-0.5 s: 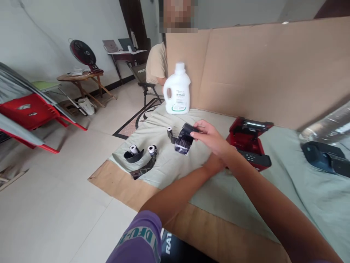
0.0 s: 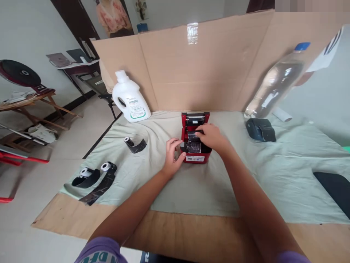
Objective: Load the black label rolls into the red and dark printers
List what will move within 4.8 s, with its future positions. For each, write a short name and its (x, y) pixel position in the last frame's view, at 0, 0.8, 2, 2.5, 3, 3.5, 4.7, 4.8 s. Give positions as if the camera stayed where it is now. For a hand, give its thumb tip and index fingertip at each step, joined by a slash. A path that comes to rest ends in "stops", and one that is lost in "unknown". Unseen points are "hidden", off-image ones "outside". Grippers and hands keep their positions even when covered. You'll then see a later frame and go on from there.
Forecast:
black label roll: (130, 143) (130, 143) (130, 143) (130, 143) (130, 143) (130, 143) (123, 165) (122, 165)
left hand: (185, 152)/(184, 143) (192, 158)/(195, 150) (186, 153)/(186, 140) (183, 150)/(184, 141) (180, 146)/(183, 139) (178, 149)/(184, 142) (122, 160)/(123, 156) (125, 159)/(124, 151)
right hand: (197, 133)/(195, 133) (208, 119)/(207, 121) (208, 134)/(203, 128) (207, 137)/(204, 129) stops

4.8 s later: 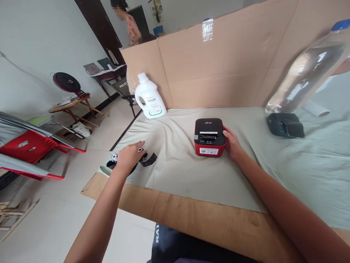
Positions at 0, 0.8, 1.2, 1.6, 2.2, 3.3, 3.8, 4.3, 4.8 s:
red printer with black lid: (209, 138) (163, 122) (155, 121) stops
small dark printer: (284, 125) (284, 125) (284, 125) (284, 125) (282, 123) (211, 141) stops
left hand: (146, 149)/(144, 143) (152, 122)/(155, 121) (145, 120)/(146, 120) (215, 168)/(220, 158) (224, 180)/(230, 166) (202, 142)/(201, 147) (203, 136)/(201, 138) (202, 137)/(201, 139) (201, 138)/(201, 139)
right hand: (223, 131)/(219, 124) (160, 131)/(165, 112) (156, 129)/(158, 114) (258, 133)/(258, 127) (265, 130)/(290, 123) (222, 136)/(222, 132) (221, 139)/(217, 135) stops

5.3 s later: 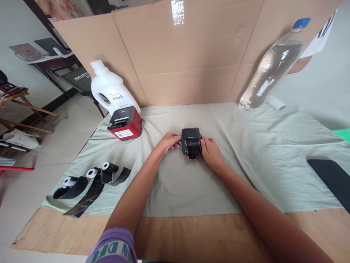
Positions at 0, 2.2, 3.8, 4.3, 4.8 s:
black label roll: (109, 170) (109, 170) (122, 167) (191, 122) (195, 132)
black label roll with white core: hidden (123, 140) (122, 152) stops
left hand: (182, 139)/(181, 141) (182, 137)/(185, 139) (182, 138)/(185, 141) (190, 140)/(190, 134) (184, 132)/(187, 138)
right hand: (202, 140)/(198, 135) (121, 143)/(121, 141) (120, 163)/(114, 162) (197, 118)/(196, 114) (198, 130)/(196, 127)

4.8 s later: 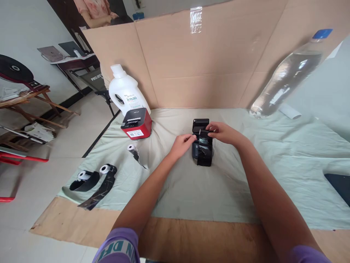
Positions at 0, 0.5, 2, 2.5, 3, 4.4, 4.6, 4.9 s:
red printer with black lid: (137, 124) (137, 124) (137, 124) (137, 124) (137, 124) hidden (149, 120) (195, 131)
small dark printer: (202, 145) (203, 143) (201, 149) (200, 147) (264, 134) (268, 135) stops
black label roll: (205, 137) (204, 140) (204, 153) hidden hidden hidden hidden hidden
left hand: (195, 136)/(197, 142) (200, 145)/(196, 144) (200, 164)/(196, 150) (201, 149)/(197, 145) (267, 142)/(261, 135) unknown
right hand: (209, 135)/(207, 132) (206, 134)/(201, 132) (203, 140)/(202, 133) (200, 139)/(205, 135) unknown

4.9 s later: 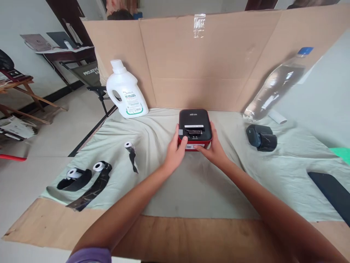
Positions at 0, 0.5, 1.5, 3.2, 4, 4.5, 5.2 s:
red printer with black lid: (195, 130) (202, 139) (201, 140) (202, 131) (199, 134) (202, 131) (202, 131)
thin black label roll: hidden hidden hidden (122, 146) (115, 159) stops
black label roll with white core: (130, 148) (130, 148) (130, 148) (130, 148) (131, 146) (161, 134) (192, 135)
left hand: (185, 134)/(179, 123) (192, 144)/(188, 132) (194, 148)/(189, 143) (196, 149)/(193, 139) (196, 150)/(192, 138) (194, 149)/(191, 141) (197, 141)/(189, 127)
right hand: (193, 144)/(208, 119) (200, 154)/(216, 132) (200, 155)/(216, 132) (125, 148)/(112, 147) (130, 148)/(130, 146) (166, 133)/(171, 128) (193, 134)/(195, 132)

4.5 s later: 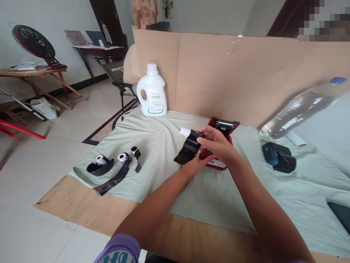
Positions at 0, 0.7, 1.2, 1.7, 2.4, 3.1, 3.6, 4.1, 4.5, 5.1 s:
red printer with black lid: (221, 140) (221, 140) (221, 140) (221, 140) (221, 147) stops
black label roll with white core: (191, 138) (214, 144) (220, 142) (219, 146) hidden hidden hidden hidden hidden hidden
left hand: (212, 157)/(209, 148) (217, 150)/(212, 135) (219, 153)/(212, 136) (225, 166)/(227, 158) (219, 160)/(227, 159) (217, 157)/(212, 144) (216, 158)/(213, 143) (214, 159)/(213, 144) (214, 158)/(212, 143) (216, 160)/(211, 145)
right hand: (197, 138)/(198, 134) (216, 143)/(218, 141) (224, 141)/(220, 138) (221, 143)/(216, 140) (235, 141)/(235, 136) (233, 146)/(230, 136) (236, 145)/(231, 136) (232, 148)/(230, 136) (234, 147)/(230, 137) (221, 165)/(229, 146)

